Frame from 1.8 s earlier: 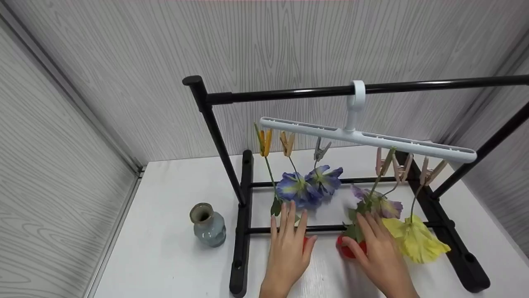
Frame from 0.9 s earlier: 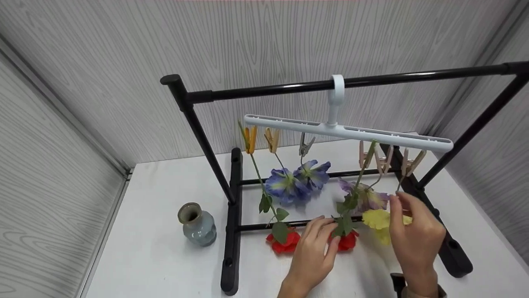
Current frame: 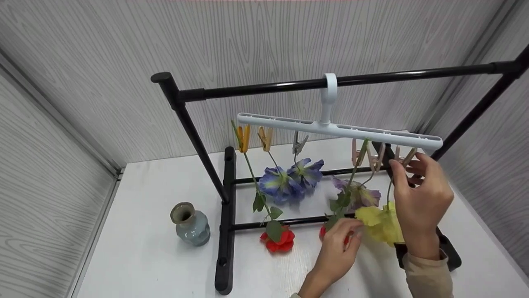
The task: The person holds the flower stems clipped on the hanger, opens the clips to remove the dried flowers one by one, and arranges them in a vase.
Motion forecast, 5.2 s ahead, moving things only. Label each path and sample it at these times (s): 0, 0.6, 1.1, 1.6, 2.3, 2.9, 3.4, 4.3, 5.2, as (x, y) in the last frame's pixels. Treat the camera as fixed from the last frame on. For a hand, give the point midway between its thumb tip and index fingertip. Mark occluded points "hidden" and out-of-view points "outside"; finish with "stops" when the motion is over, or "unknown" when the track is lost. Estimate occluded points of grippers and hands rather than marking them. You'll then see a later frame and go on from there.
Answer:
yellow flower: (384, 222) (384, 222) (383, 219) (387, 231) (374, 247) (369, 249) (361, 250) (373, 247) (370, 241)
beige-pink clothespin: (403, 158) (403, 158) (402, 159) (402, 161) (405, 162) (405, 162) (405, 161) (397, 174) (400, 169)
left hand: (359, 223) (367, 212) (376, 206) (382, 208) (387, 218) (379, 219) (374, 219) (380, 169) (397, 153)
right hand: (402, 153) (402, 151) (398, 152) (396, 153) (400, 155) (399, 156) (397, 155) (377, 212) (372, 212)

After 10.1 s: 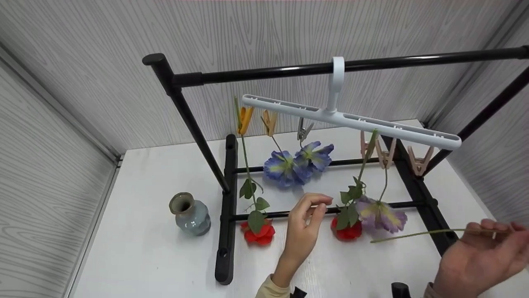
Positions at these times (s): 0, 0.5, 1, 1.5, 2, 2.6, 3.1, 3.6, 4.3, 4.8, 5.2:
yellow flower: (467, 231) (487, 215) (441, 207) (410, 207) (399, 210) (385, 209) (330, 173) (273, 141) (117, 161) (23, 226) (29, 221)
left hand: (325, 199) (320, 203) (314, 206) (317, 209) (309, 212) (298, 211) (276, 212) (263, 205) (194, 187) (129, 198) (128, 197)
right hand: (511, 222) (433, 196) (389, 194) (357, 197) (350, 202) (341, 203) (335, 199) (334, 201) (333, 202) (341, 199) (339, 200)

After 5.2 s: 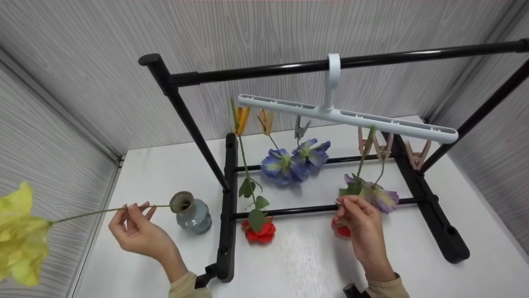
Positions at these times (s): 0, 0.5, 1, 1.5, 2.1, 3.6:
yellow flower: (29, 229) (74, 193) (117, 153) (124, 151) (126, 158) (126, 158)
light purple flower: (379, 195) (379, 195) (379, 195) (379, 195) (379, 195) (352, 243)
left hand: (128, 201) (155, 189) (165, 186) (168, 187) (196, 183) (348, 212)
right hand: (338, 195) (337, 196) (357, 189) (387, 182) (388, 178) (352, 199)

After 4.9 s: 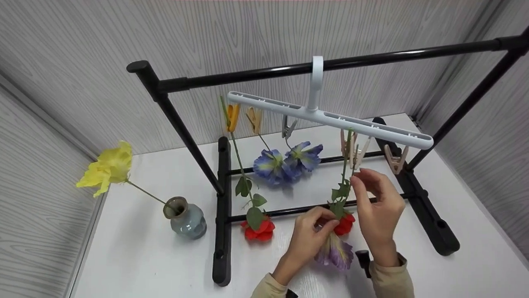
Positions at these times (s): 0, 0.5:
right hand: (351, 170) (353, 150)

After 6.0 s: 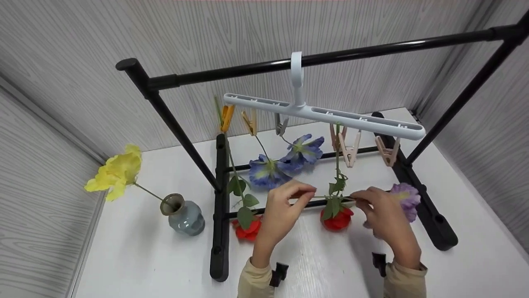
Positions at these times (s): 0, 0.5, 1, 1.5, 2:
light purple flower: (400, 199) (397, 190) (382, 185) (339, 165) (273, 155)
left hand: (314, 189) (301, 200) (297, 198) (273, 193) (237, 193)
right hand: (351, 197) (346, 194) (333, 190) (364, 176) (338, 176)

